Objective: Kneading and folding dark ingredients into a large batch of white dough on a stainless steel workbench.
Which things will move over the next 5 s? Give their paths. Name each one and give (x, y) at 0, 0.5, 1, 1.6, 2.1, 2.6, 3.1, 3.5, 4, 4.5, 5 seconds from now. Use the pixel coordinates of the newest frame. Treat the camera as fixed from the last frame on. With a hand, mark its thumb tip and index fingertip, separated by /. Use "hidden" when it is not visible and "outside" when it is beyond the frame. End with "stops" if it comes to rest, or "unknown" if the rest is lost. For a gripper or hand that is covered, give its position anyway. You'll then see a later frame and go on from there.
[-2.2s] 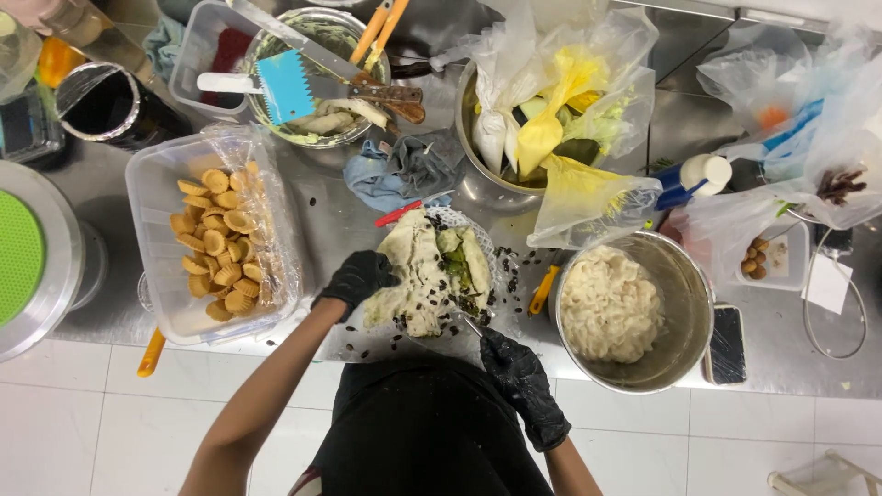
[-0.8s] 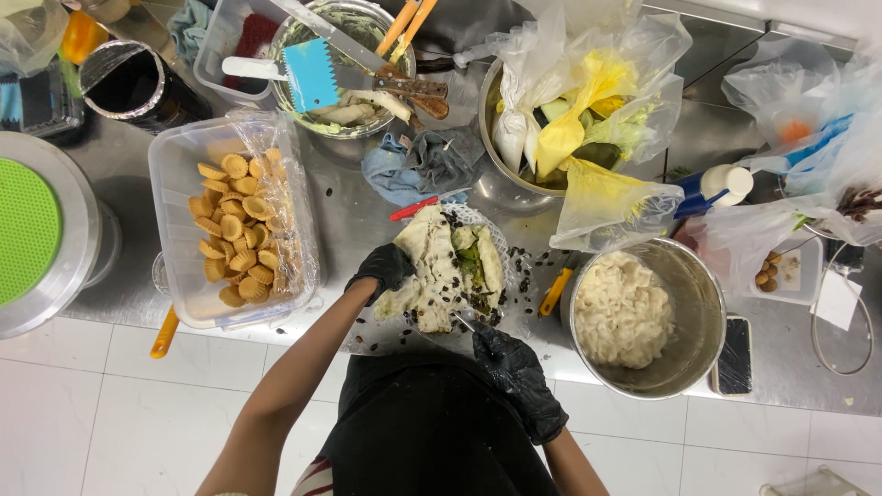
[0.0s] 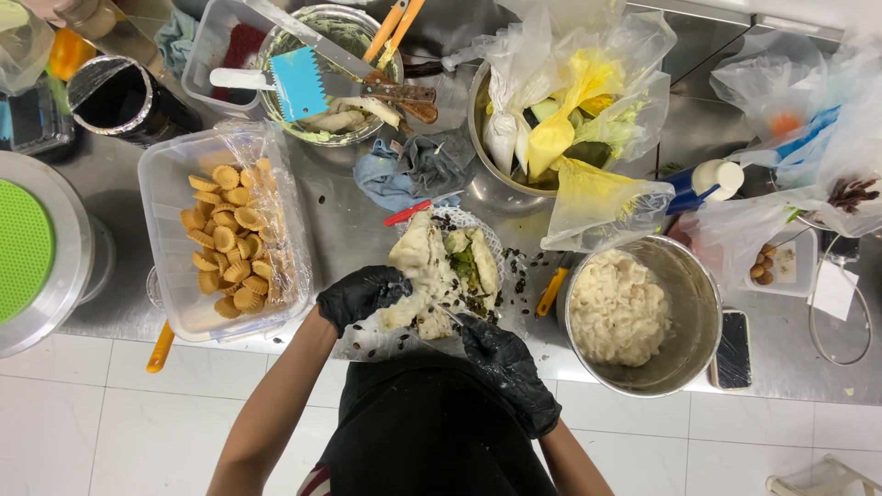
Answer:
small metal spoon: (449, 316) (467, 290) (468, 312) (473, 311) (461, 325) (474, 307) (464, 313) (484, 298) (480, 298) (476, 295) (479, 311)
left hand: (393, 274)/(403, 279) (444, 278)/(459, 275) (466, 292)/(469, 297) (460, 300)/(473, 301) (468, 289)/(479, 295) (469, 285)/(482, 304) (466, 289)/(479, 302) (459, 261)/(492, 278) (473, 280)/(501, 277) (471, 270)/(499, 275) (469, 276)/(495, 266)
right hand: (468, 345)/(465, 319) (481, 321)/(481, 302) (489, 331)/(484, 311) (490, 331)/(487, 321) (484, 346)/(483, 338) (494, 327)/(492, 319) (486, 330)/(491, 324) (502, 325)/(500, 312) (501, 326)/(500, 312) (496, 334)/(496, 321) (498, 334)/(496, 342)

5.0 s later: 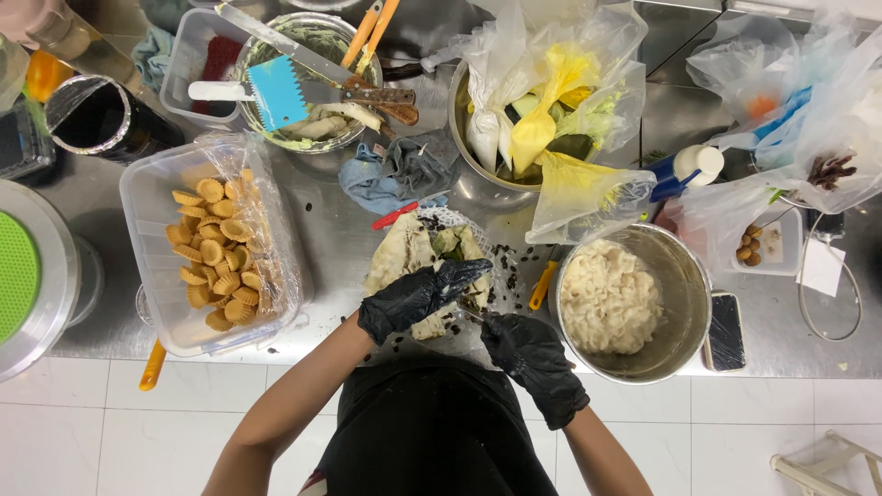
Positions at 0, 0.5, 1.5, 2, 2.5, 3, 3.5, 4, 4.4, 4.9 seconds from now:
small metal spoon: (469, 311) (469, 315) (469, 321) (472, 322) (472, 324) (472, 322) (476, 320) (468, 309) (486, 325) (480, 321)
left hand: (455, 277)/(482, 265) (554, 328)/(563, 269) (406, 276)/(393, 278) (404, 272)/(391, 266) (405, 268)/(399, 256) (407, 266)/(401, 260) (392, 262)/(394, 271) (428, 260)/(458, 265) (468, 307)/(475, 278) (402, 273)/(400, 259)
right hand: (489, 333)/(487, 341) (490, 349)/(492, 348) (491, 350)/(488, 332) (493, 350)/(490, 331) (490, 348)/(488, 335) (491, 350)/(487, 335) (495, 348)/(494, 327) (488, 341)/(486, 320) (503, 349)/(503, 332) (499, 347)/(501, 331)

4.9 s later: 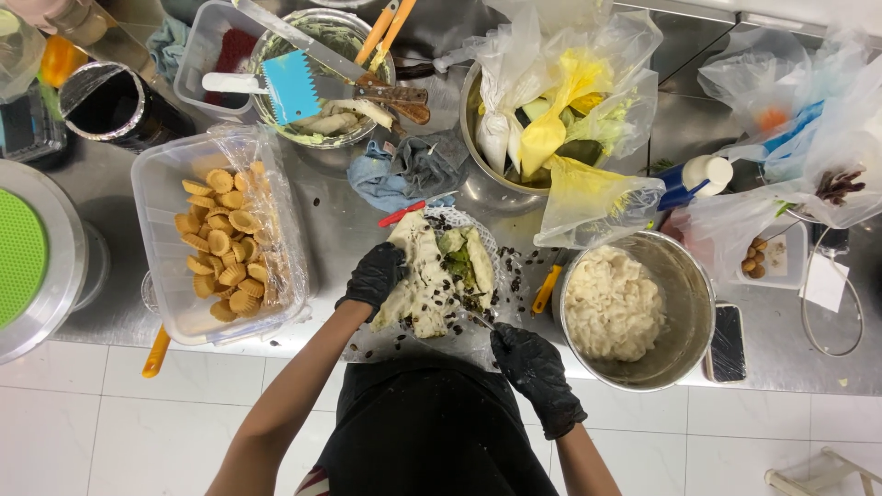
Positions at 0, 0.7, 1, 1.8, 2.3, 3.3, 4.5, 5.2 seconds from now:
white dough-like mass with dark seeds: (433, 274) (433, 276) (430, 277) (417, 277) stops
small metal spoon: (480, 320) (417, 283) (399, 271) (399, 270) (411, 267) hidden (405, 271) hidden
right hand: (498, 346)/(500, 330) (433, 304)/(429, 288) (415, 284)/(408, 273) (418, 275)/(417, 272) (427, 270)/(427, 265) (436, 263)/(430, 267) (421, 273)/(420, 271) (411, 273)/(415, 269)

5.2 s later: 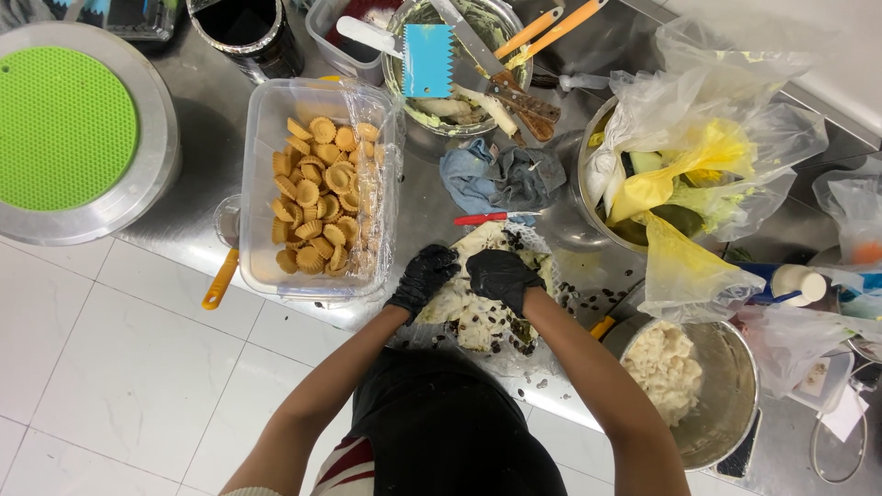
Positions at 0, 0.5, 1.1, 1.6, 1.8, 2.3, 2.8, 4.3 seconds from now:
small metal spoon: hidden hidden hidden (470, 269) (461, 268) (479, 264) (471, 291) (489, 274)
left hand: (456, 269)/(454, 256) (458, 270)/(455, 257) (456, 269)/(454, 257) (448, 265)/(451, 252) (435, 270)/(437, 258) (455, 271)/(453, 246) (463, 254)/(457, 243) (467, 257)/(463, 242)
right hand: (477, 283)/(481, 279) (482, 286)/(488, 284) (484, 282)/(489, 280) (486, 277)/(487, 275) (475, 277)/(474, 272) (494, 281)/(484, 261) (487, 294)/(481, 289) (508, 296)/(498, 275)

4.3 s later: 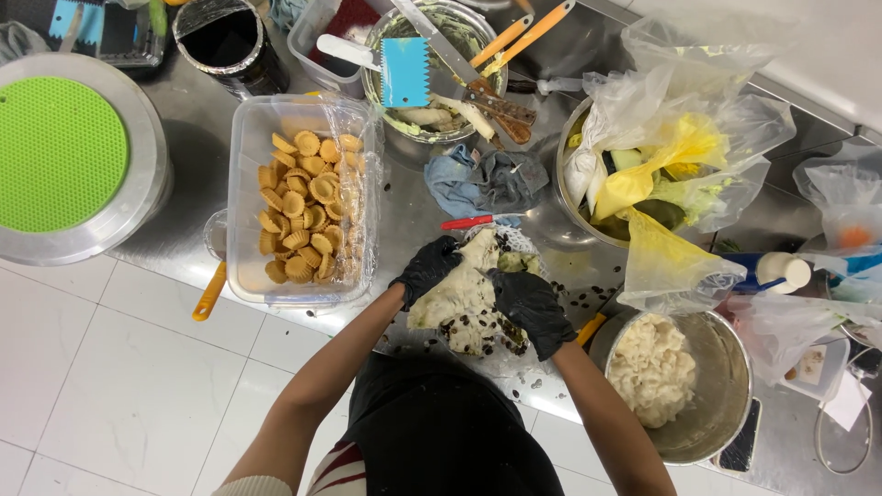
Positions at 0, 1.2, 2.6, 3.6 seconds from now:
small metal spoon: (482, 273) (500, 278) (498, 327) (502, 292)
right hand: (502, 294)/(492, 273) (528, 288)/(516, 281) (512, 327)/(512, 315) (526, 305)/(521, 294)

